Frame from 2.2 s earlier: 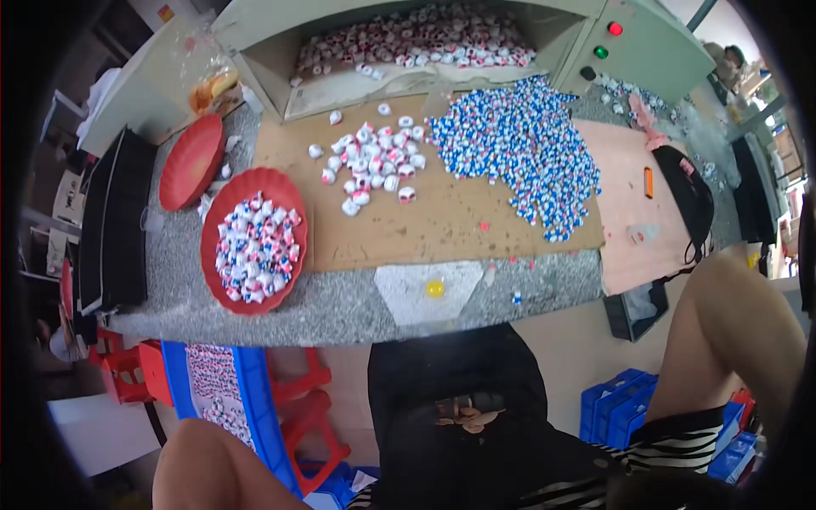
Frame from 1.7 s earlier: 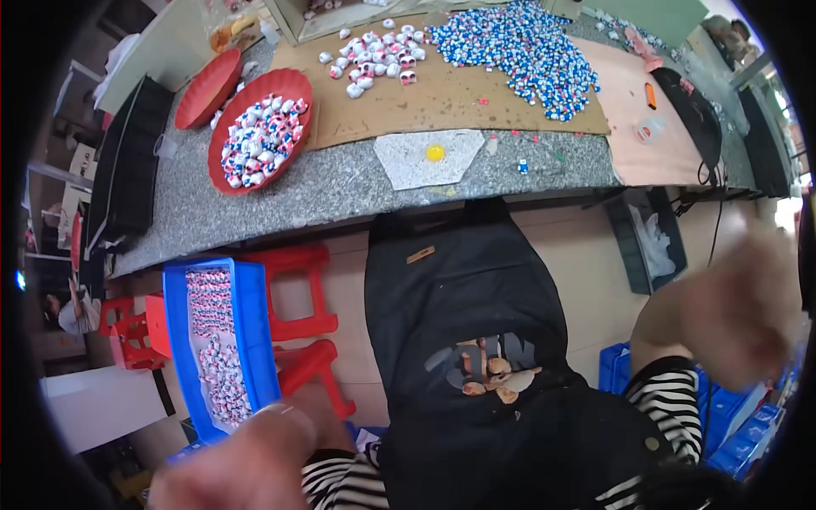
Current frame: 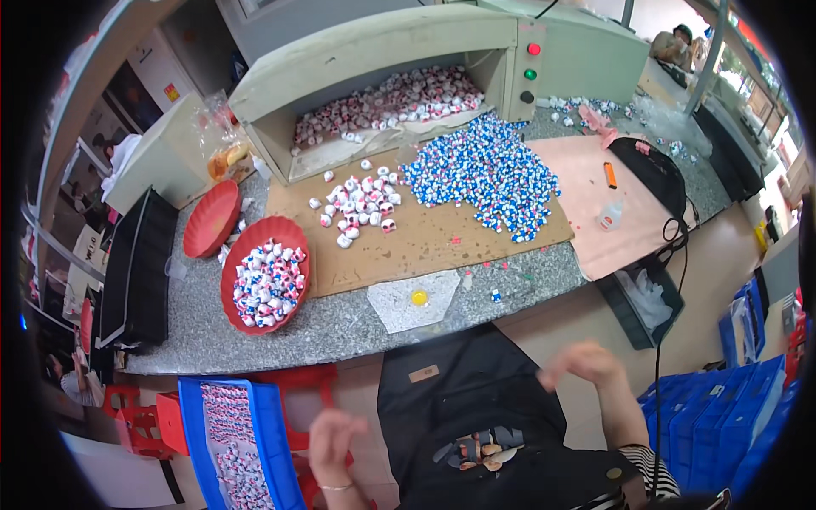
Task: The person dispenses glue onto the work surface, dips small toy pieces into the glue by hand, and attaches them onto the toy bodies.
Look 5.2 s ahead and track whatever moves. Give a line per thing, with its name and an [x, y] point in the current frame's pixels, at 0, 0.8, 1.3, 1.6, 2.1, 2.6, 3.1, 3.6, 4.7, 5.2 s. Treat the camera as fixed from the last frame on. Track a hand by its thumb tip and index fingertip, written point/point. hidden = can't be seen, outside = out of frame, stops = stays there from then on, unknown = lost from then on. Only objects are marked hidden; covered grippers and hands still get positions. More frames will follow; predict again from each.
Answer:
small clear glue bottle: [611, 214] [611, 214] [611, 214] [611, 214] [610, 220] [489, 296] [443, 303] [440, 303] [598, 218] [598, 218]
left hand: [338, 447]/[355, 449] [348, 392]/[372, 389] [383, 393]/[375, 385] [376, 416]/[369, 412] [357, 318]/[360, 316] [350, 318]/[351, 316] [355, 321]/[356, 317] [356, 321]/[355, 318] [351, 271]/[346, 265] [391, 250]/[387, 234]
right hand: [590, 360]/[564, 374] [545, 365]/[543, 371] [498, 306]/[493, 294] [493, 301]/[486, 286] [605, 225]/[617, 212] [491, 308]/[484, 288] [459, 320]/[455, 296] [457, 318]/[451, 295] [572, 276]/[574, 265] [540, 234]/[538, 228]

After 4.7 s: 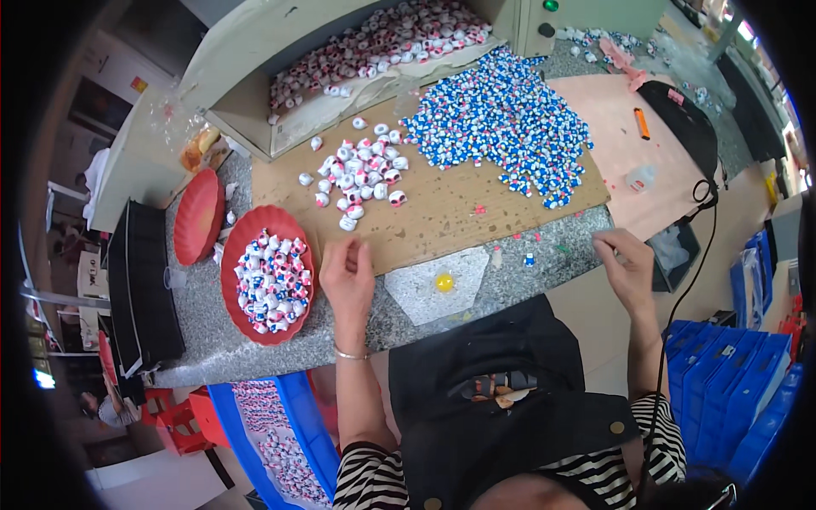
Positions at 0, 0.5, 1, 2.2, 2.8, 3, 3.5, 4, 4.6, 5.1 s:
white and pink toy body: [396, 198] [402, 200] [393, 236] [387, 300] [383, 306] [385, 307] [412, 297] [433, 316] hidden hidden
small blue and white toy piece: hidden hidden hidden [454, 277] [449, 279] [447, 280] [442, 281] [441, 314] hidden hidden
small blue and white toy piece: hidden hidden hidden hidden hidden hidden hidden hidden [501, 180] [489, 191]
left hand: [363, 246]/[356, 239] [406, 214]/[399, 196] [396, 244]/[392, 227] [390, 308]/[387, 281] [396, 315]/[383, 291] [397, 315]/[383, 293] [423, 305]/[410, 287] [433, 317]/[446, 299] [309, 283]/[293, 264] [360, 228]/[352, 211]
right hand: [614, 245]/[617, 232] [583, 197]/[579, 189] [456, 165]/[451, 158] [464, 281]/[459, 273] [473, 285]/[456, 278] [471, 285]/[453, 279] [449, 284]/[442, 277] [448, 317]/[439, 310] [512, 185]/[507, 179] [500, 193]/[489, 189]

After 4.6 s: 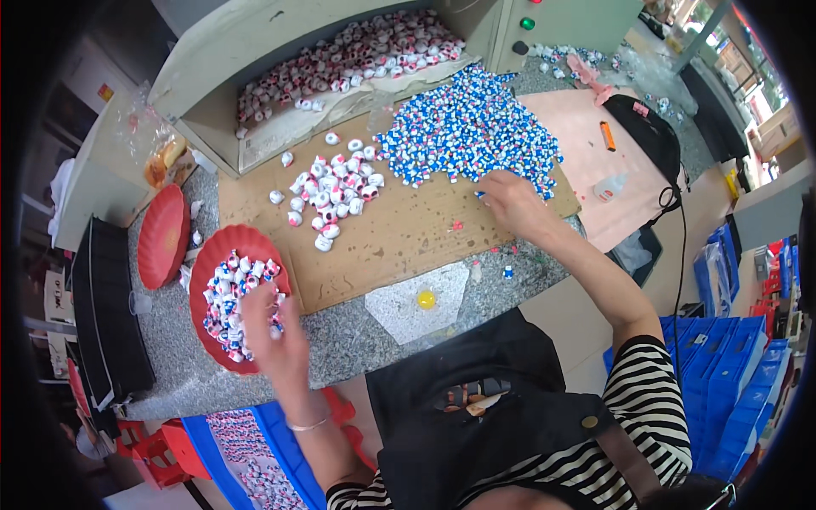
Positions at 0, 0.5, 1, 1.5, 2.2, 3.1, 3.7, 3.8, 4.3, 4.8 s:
white and pink toy body: [324, 242] [332, 237] [358, 298] [366, 304] [367, 307] [384, 323] [429, 331] [425, 330] hidden hidden
white and pink toy body: [330, 231] [330, 231] [330, 231] [330, 231] [330, 231] [330, 231] [330, 231] [330, 231] [330, 231] [354, 245]
small blue and white toy piece: [479, 194] [468, 205] [470, 197] [477, 193] [457, 238] [447, 286] [437, 330] [432, 328] hidden hidden
left hand: [291, 302]/[274, 283] [338, 244]/[330, 227] [357, 305]/[349, 277] [358, 308]/[359, 292] [364, 312]/[361, 296] [393, 332]/[379, 312] [427, 333]/[434, 314] [422, 332]/[431, 313] [254, 309]/[239, 295] [352, 249]/[349, 230]
right hand: [490, 199]/[485, 193] [479, 207]/[468, 203] [475, 198]/[474, 193] [479, 200]/[479, 193] [466, 239]/[461, 233] [461, 296]/[435, 291] [445, 332]/[430, 325] [440, 333]/[426, 327] [507, 203]/[500, 196] [496, 226]/[496, 221]

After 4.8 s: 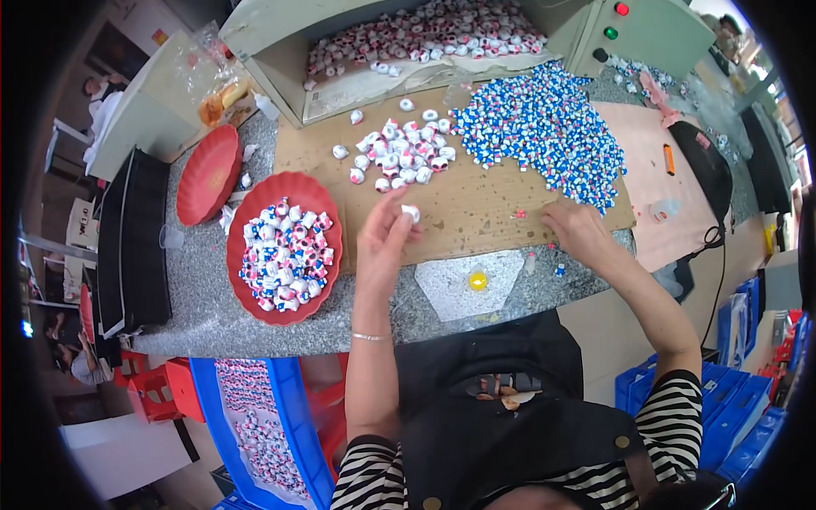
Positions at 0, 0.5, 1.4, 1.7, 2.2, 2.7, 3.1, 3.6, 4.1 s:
white and pink toy body: [409, 214] [429, 279] [423, 294] [432, 297] [465, 294] [476, 295] hidden hidden hidden
white and pink toy body: [398, 184] [398, 184] [398, 184] [398, 184] [398, 184] [398, 184] [398, 184] [399, 183] [437, 276]
small blue and white toy piece: hidden hidden [489, 279] [487, 282] [482, 287] [485, 295] hidden hidden hidden
small blue and white toy piece: hidden hidden hidden hidden hidden hidden hidden [549, 189] [551, 220]
left hand: [405, 218]/[405, 199] [418, 286]/[426, 256] [425, 309]/[422, 281] [435, 309]/[429, 285] [466, 308]/[461, 283] [465, 300]/[476, 282] [294, 259]/[278, 239] [410, 190]/[399, 177] [429, 281]/[432, 253]
right hand: [550, 222]/[550, 217] [556, 225]/[555, 219] [502, 283]/[493, 273] [503, 288]/[490, 283] [489, 291]/[482, 285] [488, 305]/[478, 291] [555, 190]/[552, 185] [555, 196]/[554, 184] [555, 228]/[553, 219]

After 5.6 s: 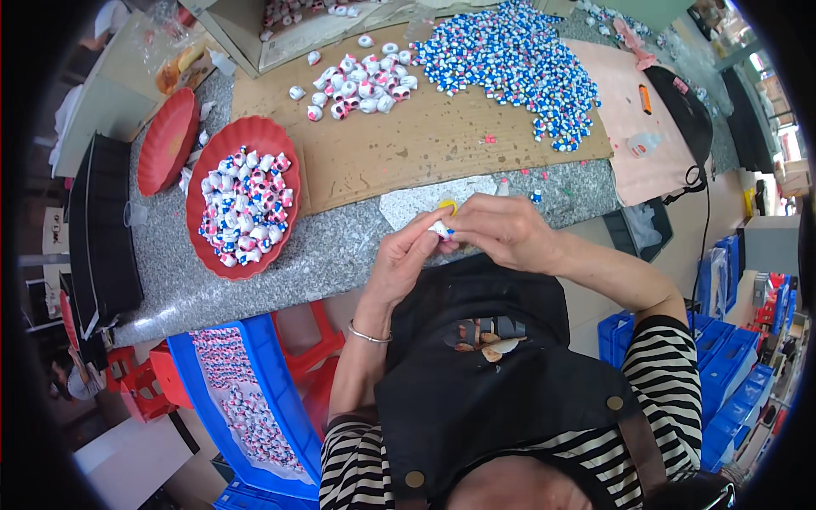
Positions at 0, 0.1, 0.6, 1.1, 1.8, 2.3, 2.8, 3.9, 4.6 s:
white and pink toy body: [440, 229] [437, 225] [437, 209] [436, 209] hidden hidden hidden hidden hidden
white and pink toy body: hidden hidden hidden hidden [387, 107] [391, 154] [385, 189] [444, 234] [452, 223]
small blue and white toy piece: [451, 233] [448, 230] [447, 204] [446, 201] hidden hidden hidden hidden hidden
small blue and white toy piece: hidden hidden hidden hidden hidden [529, 147] [532, 152] [457, 225] [460, 215]
left hand: [435, 235]/[451, 212] [430, 230]/[446, 202] [439, 229]/[433, 190] [432, 222]/[429, 192] [387, 120]/[382, 110] [380, 163]/[379, 141] [382, 205]/[378, 176] [444, 246]/[441, 218] [435, 229]/[449, 210]
right hand: [460, 238]/[448, 225] [459, 236]/[447, 220] [454, 204]/[442, 205] [458, 199]/[441, 196] [542, 150]/[534, 139] [532, 154]/[527, 146] [534, 161]/[532, 154] [466, 232]/[454, 222] [469, 220]/[452, 205]

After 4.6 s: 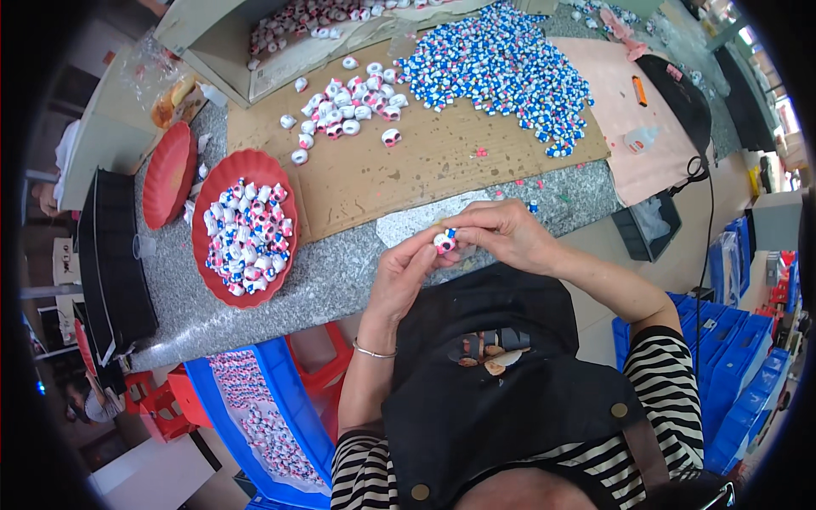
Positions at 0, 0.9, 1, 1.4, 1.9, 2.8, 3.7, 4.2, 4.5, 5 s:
white and pink toy body: [390, 136] [388, 136] [390, 142] [387, 221] [371, 260] [438, 271] hidden hidden hidden hidden
white and pink toy body: hidden [383, 116] [383, 116] [383, 116] [383, 116] [383, 116] [383, 116] [393, 107] [407, 166] [397, 240]
small blue and white toy piece: hidden hidden [522, 156] [519, 161] [501, 191] [451, 268] hidden hidden hidden hidden
left hand: [428, 250]/[441, 229] [393, 144]/[388, 129] [398, 150]/[393, 136] [403, 232]/[391, 202] [392, 268]/[379, 242] [440, 270]/[449, 248] [272, 231]/[255, 210] [397, 124]/[392, 114] [417, 178]/[410, 156] [409, 254]/[398, 223]
right hand: [460, 238]/[442, 225] [543, 162]/[537, 157] [532, 162]/[526, 156] [524, 164]/[521, 159] [466, 230]/[451, 221] [462, 264]/[449, 255] [504, 129]/[497, 123] [511, 151]/[503, 143] [520, 161]/[524, 155] [523, 158]/[525, 151]

